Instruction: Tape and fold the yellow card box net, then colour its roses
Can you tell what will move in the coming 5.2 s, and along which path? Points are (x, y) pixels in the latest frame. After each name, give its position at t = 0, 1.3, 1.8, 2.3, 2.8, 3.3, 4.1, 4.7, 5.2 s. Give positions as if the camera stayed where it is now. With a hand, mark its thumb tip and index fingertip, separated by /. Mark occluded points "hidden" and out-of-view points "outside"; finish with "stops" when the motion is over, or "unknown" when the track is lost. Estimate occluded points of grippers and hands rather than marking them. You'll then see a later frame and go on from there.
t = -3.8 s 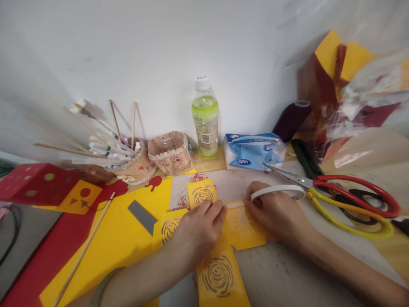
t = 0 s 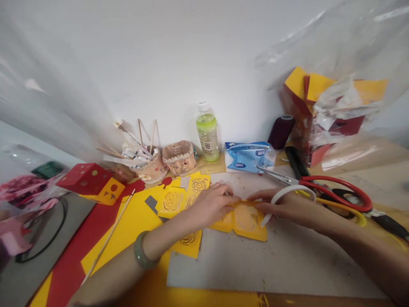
yellow card box net with rose cut-outs: (203, 209) (206, 209) (206, 211) (206, 210) (207, 210) (208, 209) (212, 209) (209, 210) (208, 214)
white double-sided tape roll: (293, 197) (274, 193) (273, 193) (278, 194) (289, 196) (292, 192) (295, 195) (294, 193) (305, 223)
left hand: (234, 207)/(240, 202) (230, 205)/(229, 210) (233, 207)/(235, 203) (234, 207)/(232, 207) (234, 206)/(233, 205) (233, 206)/(232, 205) (241, 210)/(256, 206) (253, 211)/(249, 208) (253, 211)/(249, 210)
right hand: (255, 204)/(249, 201) (247, 200)/(247, 204) (247, 200)/(246, 204) (251, 200)/(252, 205) (260, 198)/(264, 201) (269, 199)/(271, 203) (274, 200)/(272, 204) (271, 198)/(269, 201) (274, 209)/(271, 222)

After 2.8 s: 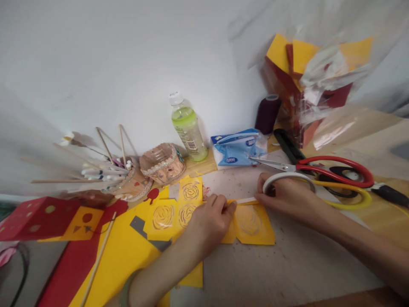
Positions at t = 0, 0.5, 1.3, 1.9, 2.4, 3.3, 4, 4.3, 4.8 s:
yellow card box net with rose cut-outs: (203, 220) (204, 220) (208, 220) (206, 222) (205, 227) (201, 213) (201, 213) (201, 212) (200, 209)
white double-sided tape roll: (289, 186) (292, 181) (295, 185) (293, 181) (313, 215) (306, 205) (288, 191) (283, 179) (277, 176)
left hand: (232, 209)/(230, 207) (231, 209)/(230, 207) (241, 212)/(256, 204) (253, 210)/(248, 207) (253, 210)/(249, 209) (239, 249)/(237, 223) (242, 239)/(241, 213) (241, 237)/(241, 214) (234, 219)/(238, 213)
right hand: (258, 194)/(263, 197) (268, 193)/(272, 198) (275, 194)/(273, 199) (271, 192)/(268, 195) (277, 206)/(275, 220) (262, 211)/(258, 194) (251, 204)/(244, 182) (248, 195)/(243, 183) (247, 196)/(241, 179)

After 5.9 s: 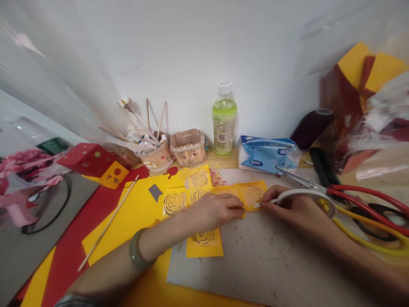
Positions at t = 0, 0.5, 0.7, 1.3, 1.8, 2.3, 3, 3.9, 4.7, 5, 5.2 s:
white double-sided tape roll: (305, 202) (302, 202) (302, 202) (304, 203) (302, 206) (299, 209) (312, 210) (331, 210) (326, 211) (327, 208) (325, 207)
left hand: (240, 215)/(242, 215) (239, 213)/(242, 211) (242, 215)/(245, 210) (250, 216)/(244, 209) (237, 210)/(244, 217) (235, 208)/(243, 214) (246, 215)/(244, 209) (248, 215)/(238, 211) (259, 209)/(260, 210) (273, 211)/(263, 210) (273, 211)/(265, 210)

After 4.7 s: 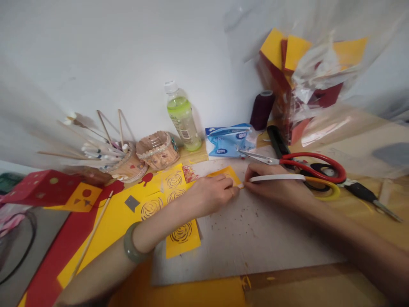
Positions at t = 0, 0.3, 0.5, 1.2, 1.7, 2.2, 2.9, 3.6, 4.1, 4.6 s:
yellow card box net with rose cut-outs: (187, 196) (187, 196) (187, 196) (188, 198) (187, 200) (187, 199) (191, 213) (224, 217) stops
white double-sided tape roll: (277, 178) (278, 176) (277, 175) (340, 149) (273, 177) (275, 175) (291, 156) (283, 186) (295, 178) (308, 213)
left hand: (228, 192)/(231, 192) (238, 190)/(233, 191) (239, 190)/(234, 192) (235, 188)/(235, 191) (189, 191)/(205, 187) (170, 251)/(174, 233) (180, 279)/(192, 254) (201, 215)/(205, 203) unknown
right hand: (252, 180)/(249, 184) (250, 180)/(248, 183) (249, 181)/(249, 184) (286, 142)/(290, 145) (236, 181)/(234, 164) (239, 177)/(238, 162) (256, 150)/(258, 144) (233, 182)/(239, 174) (246, 178)/(251, 169) (266, 224)/(256, 202)

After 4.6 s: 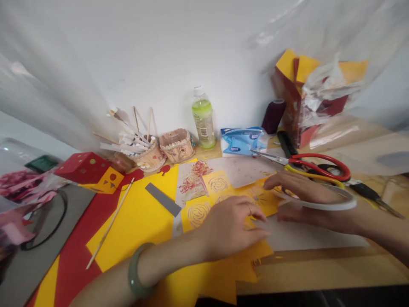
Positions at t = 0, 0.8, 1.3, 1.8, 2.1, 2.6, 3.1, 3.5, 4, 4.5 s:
white double-sided tape roll: (316, 199) (305, 187) (294, 197) (293, 205) (295, 211) (294, 205) (320, 192) (315, 193) stops
left hand: (273, 232)/(268, 221) (249, 210)/(247, 210) (246, 214)/(244, 215) (244, 215)/(242, 216) (242, 214)/(242, 215) (248, 213)/(243, 211) (248, 212)/(241, 210) (248, 212)/(239, 209) (246, 211)/(249, 211) (261, 205)/(261, 202)
right hand: (278, 209)/(269, 192) (268, 185)/(266, 179) (257, 200)/(258, 203) (260, 205)/(258, 208) (261, 207)/(259, 210) (259, 204)/(258, 210) (272, 197)/(275, 195) (274, 195)/(276, 197) (275, 196)/(277, 199) (280, 195)/(274, 199)

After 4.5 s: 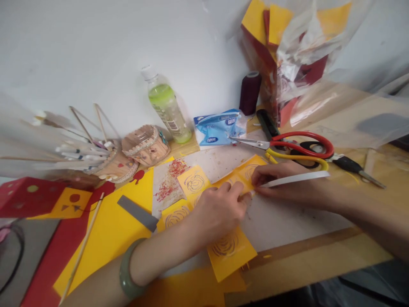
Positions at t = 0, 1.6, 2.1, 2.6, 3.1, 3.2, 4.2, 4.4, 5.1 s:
yellow card box net with rose cut-outs: (217, 198) (211, 203) (197, 191) (195, 185) (184, 193) (193, 188) (186, 186) (188, 185) (192, 185)
white double-sided tape roll: (296, 179) (315, 252) (264, 210) (216, 212) (190, 206) (187, 193) (194, 195) (196, 194) (192, 193)
left hand: (243, 202)/(243, 196) (185, 253)/(183, 225) (178, 229)/(179, 230) (177, 226)/(175, 227) (169, 241)/(178, 226) (169, 240)/(177, 225) (163, 242)/(172, 232) (163, 241)/(171, 232) (169, 233)/(172, 230)
right hand: (262, 185)/(257, 190) (260, 253)/(246, 232) (217, 192)/(213, 186) (181, 220)/(186, 221) (159, 221)/(172, 222) (154, 216)/(169, 214) (180, 218)/(183, 222) (180, 218)/(184, 221) (183, 216)/(185, 220)

